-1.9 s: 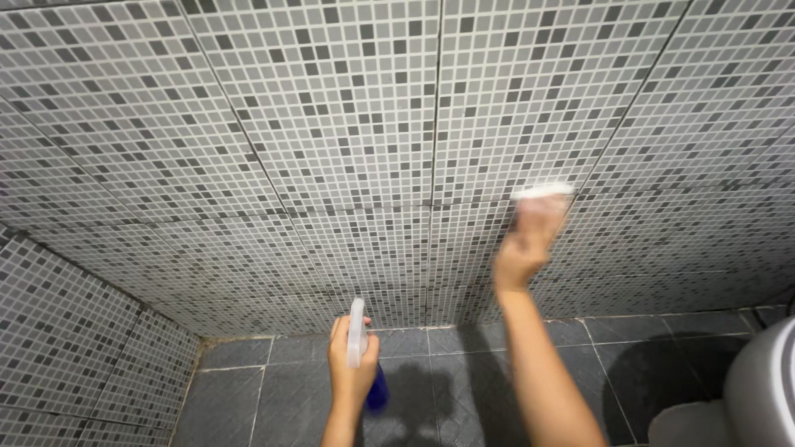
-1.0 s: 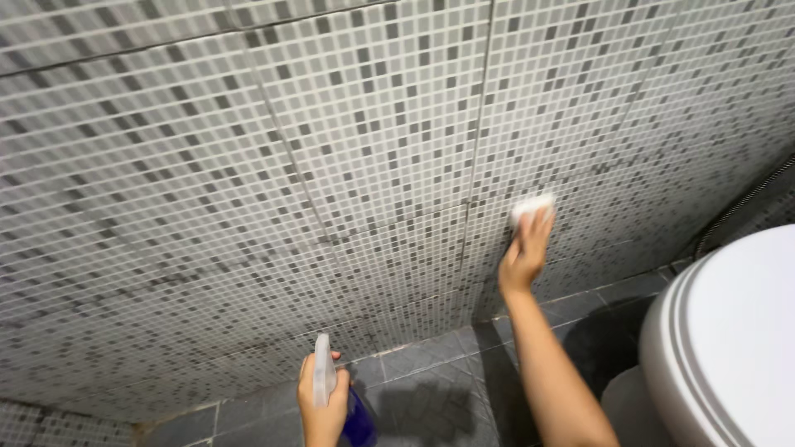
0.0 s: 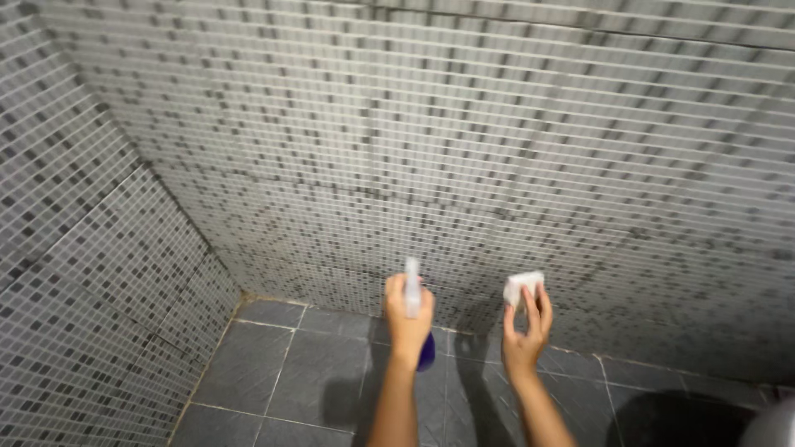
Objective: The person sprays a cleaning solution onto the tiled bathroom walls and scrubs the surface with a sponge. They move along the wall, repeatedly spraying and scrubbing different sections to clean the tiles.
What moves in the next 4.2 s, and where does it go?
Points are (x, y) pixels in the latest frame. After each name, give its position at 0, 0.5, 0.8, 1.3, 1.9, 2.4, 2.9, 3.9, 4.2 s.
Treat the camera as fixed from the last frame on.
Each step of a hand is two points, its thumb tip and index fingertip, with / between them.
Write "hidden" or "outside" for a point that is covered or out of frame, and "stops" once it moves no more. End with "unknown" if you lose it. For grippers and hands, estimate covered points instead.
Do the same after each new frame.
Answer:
purple spray bottle with white nozzle: (426, 349) (422, 367) (409, 367) (405, 364) (408, 369) (400, 371) (398, 355) (395, 362) (391, 355)
white sponge: (524, 287) (450, 277) (517, 201) (507, 240) (501, 233) (436, 290) (419, 189) (441, 215) (385, 215)
left hand: (421, 289)/(414, 284) (422, 307)/(416, 296) (408, 308)/(403, 298) (400, 306)/(395, 296) (400, 308)/(395, 298) (386, 310)/(379, 299) (377, 303)/(365, 296) (373, 307)/(361, 297) (365, 306)/(354, 297)
right hand: (513, 304)/(529, 286) (458, 299)/(441, 284) (523, 232)/(505, 219) (511, 257)/(493, 245) (499, 251)/(484, 236) (453, 305)/(425, 292) (433, 228)/(410, 212) (458, 235)/(427, 223) (412, 243)/(391, 225)

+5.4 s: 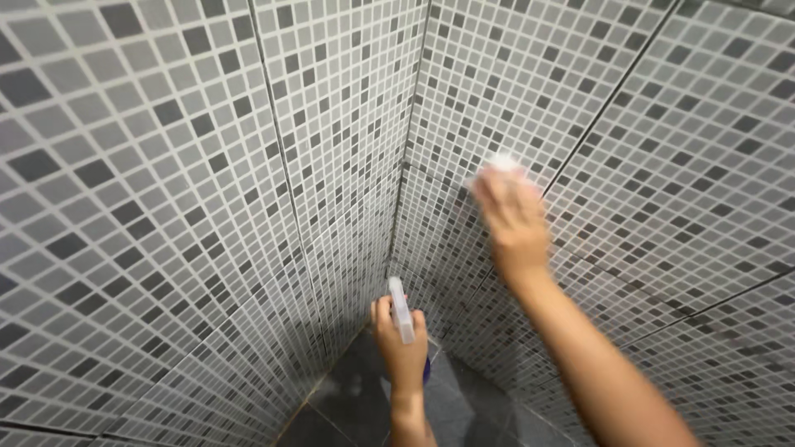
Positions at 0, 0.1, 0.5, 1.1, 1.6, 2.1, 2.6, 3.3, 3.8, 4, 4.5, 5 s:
purple spray bottle with white nozzle: (426, 368) (416, 325) (387, 340) (370, 333) (402, 379) (393, 381) (402, 377) (411, 379) (361, 372) (351, 367) (373, 377) (391, 400)
white sponge: (501, 170) (428, 207) (400, 144) (437, 306) (473, 296) (463, 264) (698, 302) (603, 339) (517, 308) (454, 289) (529, 318) (649, 337)
left hand: (412, 309)/(402, 301) (420, 314)/(407, 307) (394, 328)/(380, 321) (375, 320)/(356, 312) (385, 323)/(372, 313) (381, 328)/(369, 315) (399, 334)/(399, 316) (405, 333)/(403, 318) (353, 325)/(349, 309) (340, 322)/(336, 306) (364, 330)/(360, 314) (380, 352)/(376, 337)
right hand: (495, 222)/(479, 195) (446, 247)/(432, 222) (421, 188)/(387, 168) (463, 328)/(444, 315) (509, 316)/(479, 306) (471, 293)/(458, 271) (662, 310)/(686, 297) (594, 339)/(614, 345) (509, 308)/(526, 310) (446, 289)/(464, 290) (545, 314)/(550, 308) (643, 337)/(668, 343)

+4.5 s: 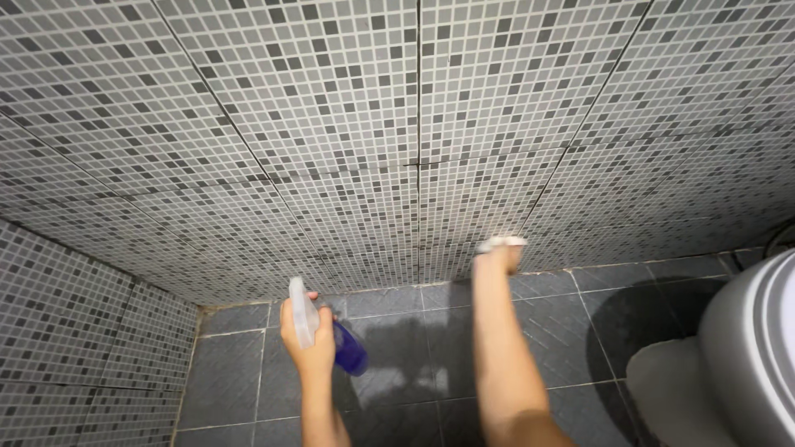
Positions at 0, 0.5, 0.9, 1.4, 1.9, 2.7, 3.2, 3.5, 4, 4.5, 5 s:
purple spray bottle with white nozzle: (347, 349) (371, 363) (371, 365) (372, 366) (365, 363) (407, 369) (546, 298) (551, 280) (436, 268) (438, 274) (433, 267)
white sponge: (502, 243) (613, 216) (435, 192) (283, 202) (412, 264) (680, 243) (685, 212) (665, 208) (526, 85) (519, 141) (482, 116)
left hand: (323, 309)/(313, 296) (346, 324)/(338, 312) (341, 327)/(331, 317) (343, 323)/(328, 317) (333, 320)/(319, 316) (392, 322)/(386, 308) (579, 225)/(580, 211) (571, 204)/(568, 194) (431, 198)/(432, 184) (439, 206)/(439, 189) (428, 195)/(426, 180)
right hand: (514, 234)/(518, 227) (607, 218)/(632, 214) (443, 216)/(423, 196) (310, 231)/(287, 221) (438, 274)/(416, 271) (642, 258)/(657, 243) (674, 216)/(707, 209) (660, 212)/(687, 203) (547, 116)/(550, 88) (541, 152)/(536, 132) (504, 149)/(504, 121)

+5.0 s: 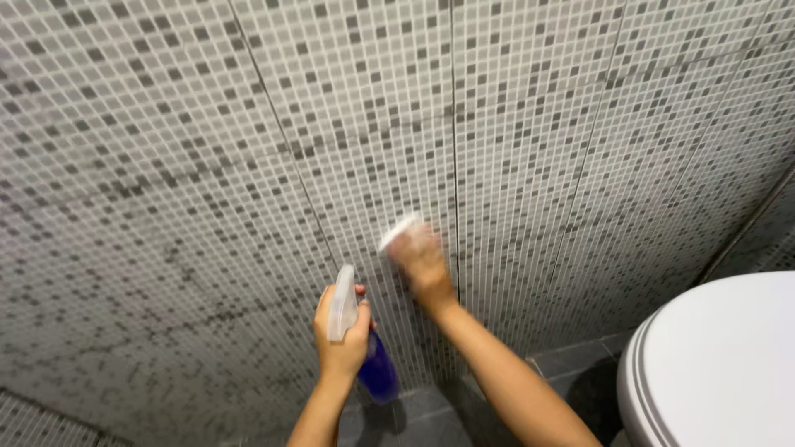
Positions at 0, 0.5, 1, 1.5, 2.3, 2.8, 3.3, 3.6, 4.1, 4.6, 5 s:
purple spray bottle with white nozzle: (376, 364) (353, 367) (347, 356) (332, 375) (326, 374) (313, 388) (311, 400) (306, 400) (298, 397) (295, 398) (310, 388)
white sponge: (404, 232) (431, 214) (453, 145) (545, 117) (364, 266) (296, 212) (397, 157) (459, 193) (351, 229) (340, 265) (294, 222)
left hand: (364, 303)/(361, 291) (342, 306)/(339, 295) (337, 294)/(335, 282) (318, 308)/(314, 298) (303, 306)/(297, 299) (290, 315)/(285, 306) (286, 325)/(281, 317) (280, 324)/(275, 314) (264, 324)/(257, 317) (257, 327)/(253, 319) (275, 313)/(269, 306)
right hand: (428, 252)/(419, 234) (456, 236)/(447, 214) (459, 206)/(452, 191) (501, 162)/(510, 135) (394, 276)/(359, 274) (327, 240)/(305, 227) (427, 189)/(405, 175) (467, 214)/(445, 203) (367, 239)/(337, 236) (368, 267)/(331, 277) (325, 240)/(297, 229)

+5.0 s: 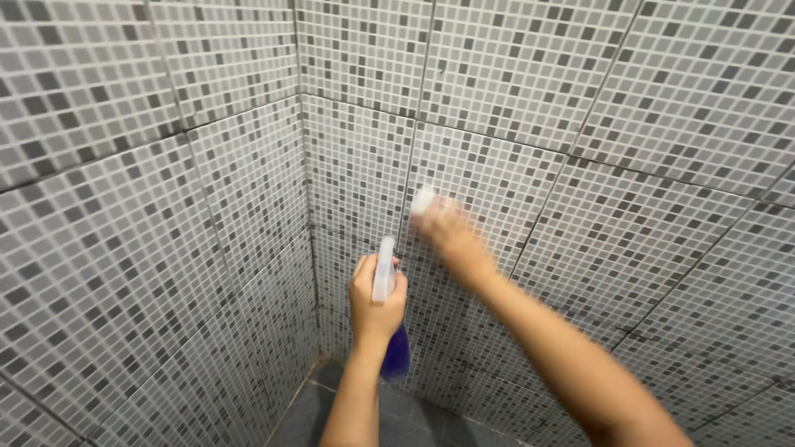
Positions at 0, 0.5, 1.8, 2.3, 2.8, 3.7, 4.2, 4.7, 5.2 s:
purple spray bottle with white nozzle: (396, 350) (405, 355) (380, 356) (367, 322) (369, 347) (382, 358) (329, 346) (331, 336) (350, 338)
white sponge: (427, 204) (486, 140) (531, 299) (765, 328) (677, 162) (396, 189) (742, 256) (539, 284) (430, 330)
left hand: (395, 272)/(393, 263) (408, 278)/(404, 270) (386, 289)/(385, 278) (370, 281)/(369, 263) (374, 285)/(374, 274) (384, 290)/(382, 282) (338, 284)/(337, 274) (345, 276)/(345, 267) (365, 278)/(367, 266)
right hand: (444, 231)/(427, 210) (500, 186)/(480, 158) (550, 323)/(519, 308) (740, 325)/(779, 316) (640, 191)/(657, 146) (408, 221)/(385, 202) (705, 283)/(723, 259) (518, 305)/(527, 281) (432, 349)/(420, 330)

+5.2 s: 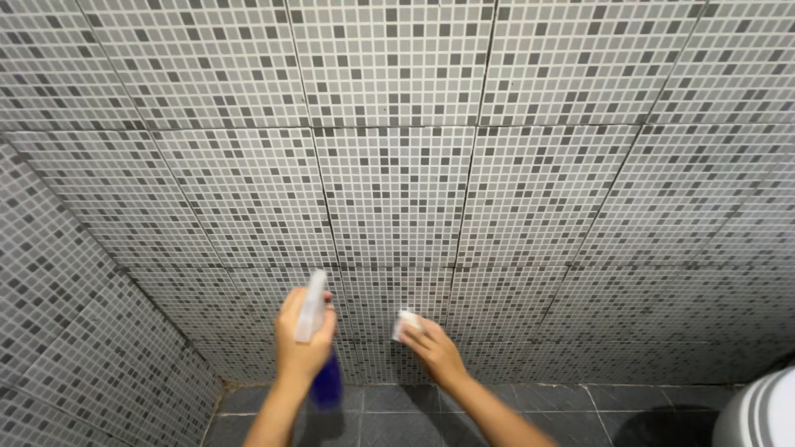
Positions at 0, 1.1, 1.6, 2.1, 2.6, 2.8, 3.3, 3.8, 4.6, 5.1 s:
purple spray bottle with white nozzle: (325, 375) (700, 443) outside outside outside outside outside (691, 423) (572, 351) (436, 330)
white sponge: (409, 327) (631, 298) (710, 299) (536, 384) outside outside outside (381, 439) (431, 321) (324, 374)
left hand: (327, 308)/(326, 295) (697, 424)/(687, 375) outside/(786, 371) outside/(597, 438) outside outside outside outside/(382, 403) (381, 315)/(426, 297) (263, 390)/(316, 348)
right hand: (415, 344)/(399, 329) (673, 284)/(625, 303) (766, 317)/(710, 327) outside/(599, 425) outside outside/(598, 436) outside/(692, 445) (716, 345)/(709, 336) (559, 307)/(558, 299) (404, 292)/(403, 284)

